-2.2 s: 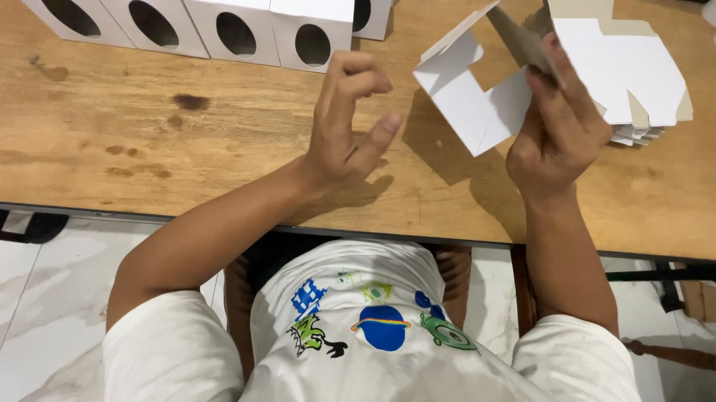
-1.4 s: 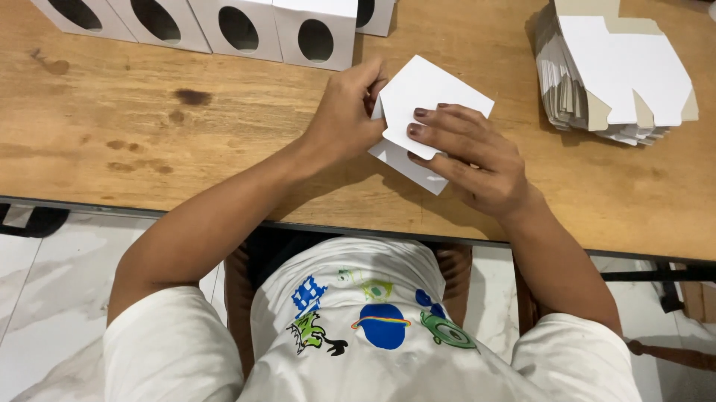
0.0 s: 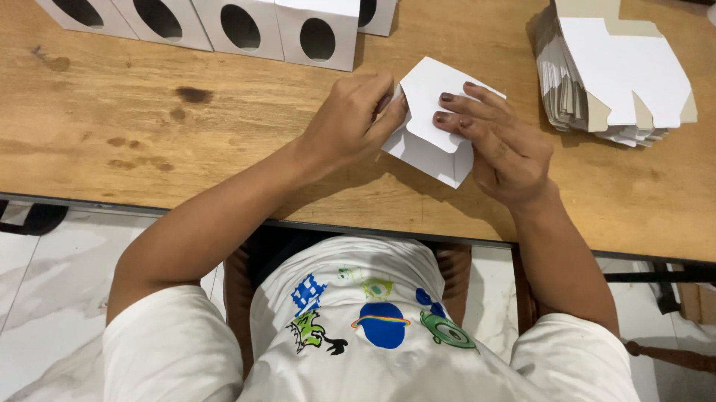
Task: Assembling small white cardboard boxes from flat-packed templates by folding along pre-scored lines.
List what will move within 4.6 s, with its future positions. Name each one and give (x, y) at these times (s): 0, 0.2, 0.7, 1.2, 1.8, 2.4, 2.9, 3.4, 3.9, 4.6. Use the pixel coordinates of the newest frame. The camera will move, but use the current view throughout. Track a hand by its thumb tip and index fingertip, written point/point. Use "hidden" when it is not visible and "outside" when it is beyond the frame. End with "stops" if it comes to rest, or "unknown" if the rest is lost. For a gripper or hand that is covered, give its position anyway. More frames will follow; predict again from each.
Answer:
white cardboard box with oval window: (441, 121) (441, 124) (434, 120) (431, 63) (428, 69) (427, 73) (448, 87) (442, 122) (426, 126) (422, 123)
left hand: (403, 95)/(381, 115) (404, 97)/(389, 118) (407, 99)/(383, 121) (403, 91)/(404, 71) (416, 132)/(409, 119) (413, 141)/(400, 124) (423, 159)/(433, 123) (429, 154)/(422, 109) (420, 164)/(427, 134) (415, 151)/(422, 142)
right hand: (470, 134)/(460, 124) (472, 126)/(465, 122) (486, 110)/(473, 101) (459, 120)/(464, 93) (453, 117)/(480, 102) (443, 125)/(462, 103) (482, 153)/(501, 88) (447, 165)/(444, 118) (432, 164)/(426, 133) (458, 148)/(451, 136)

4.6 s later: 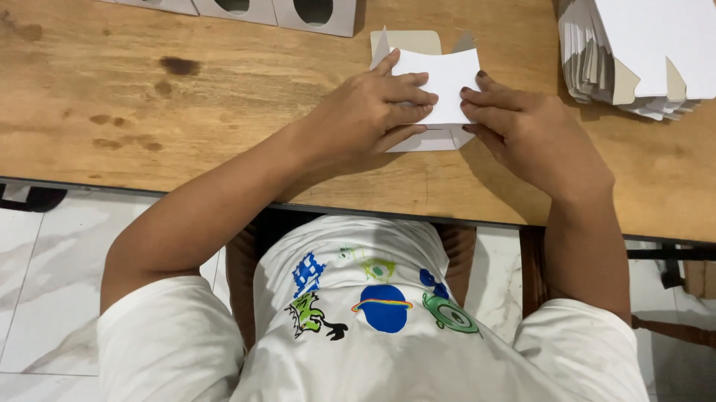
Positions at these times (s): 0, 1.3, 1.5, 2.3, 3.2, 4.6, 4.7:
white cardboard box with oval window: (431, 94) (425, 80) (426, 82) (422, 76) (411, 53) (409, 66) (409, 66)
left hand: (422, 126)/(430, 115) (409, 87)/(399, 41) (405, 77)/(391, 51) (429, 115)/(414, 86) (427, 117)/(421, 113) (432, 129)/(422, 107) (433, 129)/(422, 105)
right hand: (470, 121)/(462, 108) (455, 122)/(479, 30) (469, 105)/(490, 45) (427, 110)/(419, 91) (447, 93)/(436, 103) stops

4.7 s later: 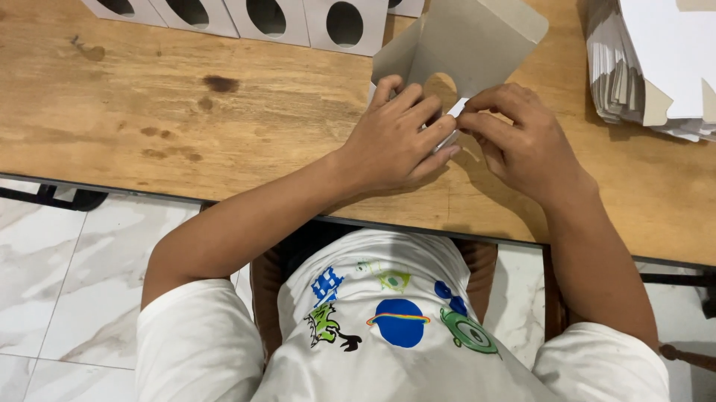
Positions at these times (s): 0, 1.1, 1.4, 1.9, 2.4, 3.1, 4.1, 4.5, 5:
white cardboard box with oval window: (436, 89) (449, 92) (454, 89) (458, 114) (462, 134) (463, 114) (461, 114) (465, 120) (450, 146)
left hand: (458, 149)/(447, 126) (455, 143)/(445, 144) (449, 138)/(434, 127) (415, 60)/(418, 84) (453, 143)/(440, 70) (434, 88)/(456, 63) (460, 147)/(434, 108) (441, 119)/(437, 98) (439, 101)/(459, 59)
right hand: (469, 119)/(459, 126) (470, 116)/(473, 132) (481, 118)/(472, 130) (483, 118)/(481, 101) (473, 174)/(467, 103) (469, 140)/(460, 116) (457, 132)/(464, 131) (459, 151)/(476, 135) (509, 107)/(528, 76)

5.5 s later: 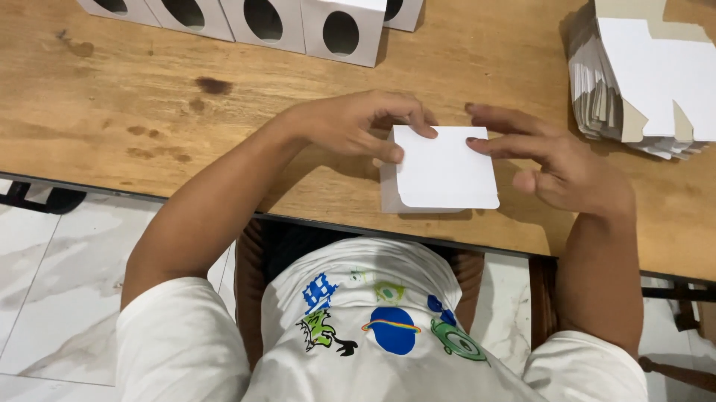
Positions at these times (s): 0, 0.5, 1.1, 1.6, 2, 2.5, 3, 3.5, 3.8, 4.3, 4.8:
white cardboard box with oval window: (440, 168) (444, 165) (440, 124) (452, 126) (440, 127) (437, 128) (441, 126) (439, 130) (442, 128) (440, 120) (443, 107)
left hand: (403, 159)/(432, 140) (440, 163)/(433, 136) (440, 140)/(441, 128) (430, 124)/(448, 93) (425, 92)/(443, 72) (430, 154)/(447, 104) (429, 167)/(447, 70) (423, 125)/(459, 112) (430, 135)/(464, 108) (422, 101)/(431, 91) (426, 121)/(440, 112)
right hand: (512, 182)/(470, 148) (469, 172)/(473, 113) (457, 133)/(458, 127) (487, 111)/(492, 105) (457, 169)/(455, 134) (456, 153)/(454, 129) (454, 129)/(458, 125) (466, 146)/(463, 139) (451, 154)/(444, 142) (535, 112)/(501, 97) (482, 136)/(473, 115)

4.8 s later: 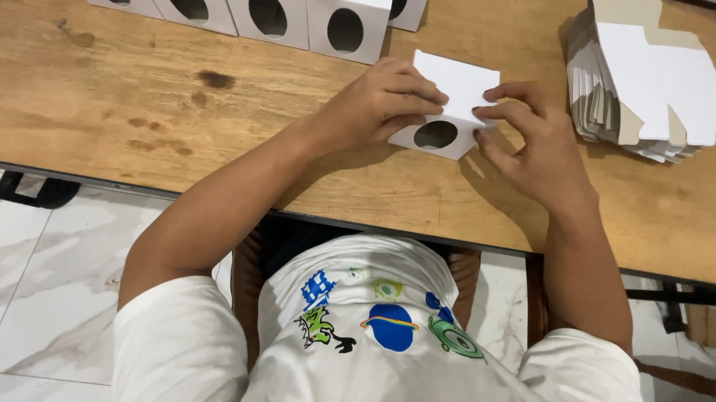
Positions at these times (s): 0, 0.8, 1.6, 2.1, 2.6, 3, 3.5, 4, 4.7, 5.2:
white cardboard box with oval window: (445, 106) (423, 28) (428, 23) stops
left hand: (430, 118)/(444, 109) (407, 60)/(416, 43) (417, 93)/(410, 91) (415, 105)/(402, 107) (410, 89)/(396, 96) (407, 94)/(394, 102) (412, 88)/(398, 98) (415, 82)/(401, 93) (422, 55)/(403, 66) (415, 101)/(398, 105)
right hand: (485, 134)/(476, 114) (449, 33)/(449, 13) (441, 94)/(470, 47) (442, 98)/(456, 57) (450, 95)/(461, 96) (450, 98)/(461, 99) (455, 101)/(467, 106) (456, 87)/(468, 93) (449, 107)/(466, 109) (443, 114)/(454, 113)

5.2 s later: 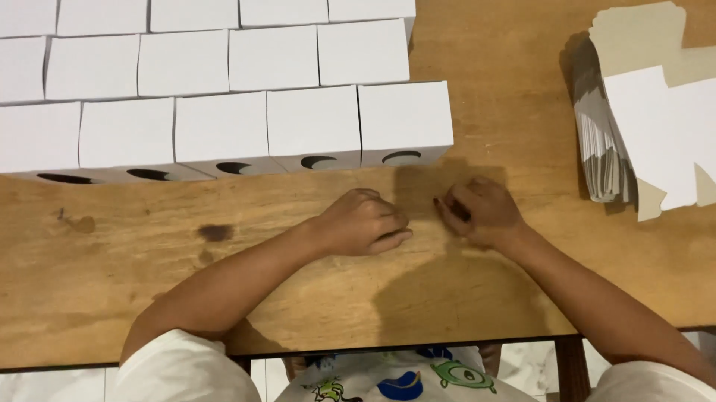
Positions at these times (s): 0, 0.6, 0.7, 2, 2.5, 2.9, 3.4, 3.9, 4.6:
flat white box template with oval window: (669, 123) (669, 123) (669, 123) (688, 101) (458, 183) (437, 283) (435, 238) (434, 242) (437, 252)
left hand: (408, 232)/(392, 232) (402, 226)/(392, 231) (406, 228)/(397, 231) (475, 268)/(470, 256) (387, 257)/(374, 206) (387, 252)/(406, 241) (350, 281)/(404, 213) (376, 252)/(401, 211) (385, 248)/(399, 201)
right hand: (440, 207)/(452, 205) (442, 210)/(454, 207) (441, 211)/(453, 208) (671, 148)/(682, 164) (504, 249)/(545, 218) (457, 318)/(417, 271) (436, 272)/(438, 205) (425, 275)/(428, 207) (426, 280)/(417, 220)

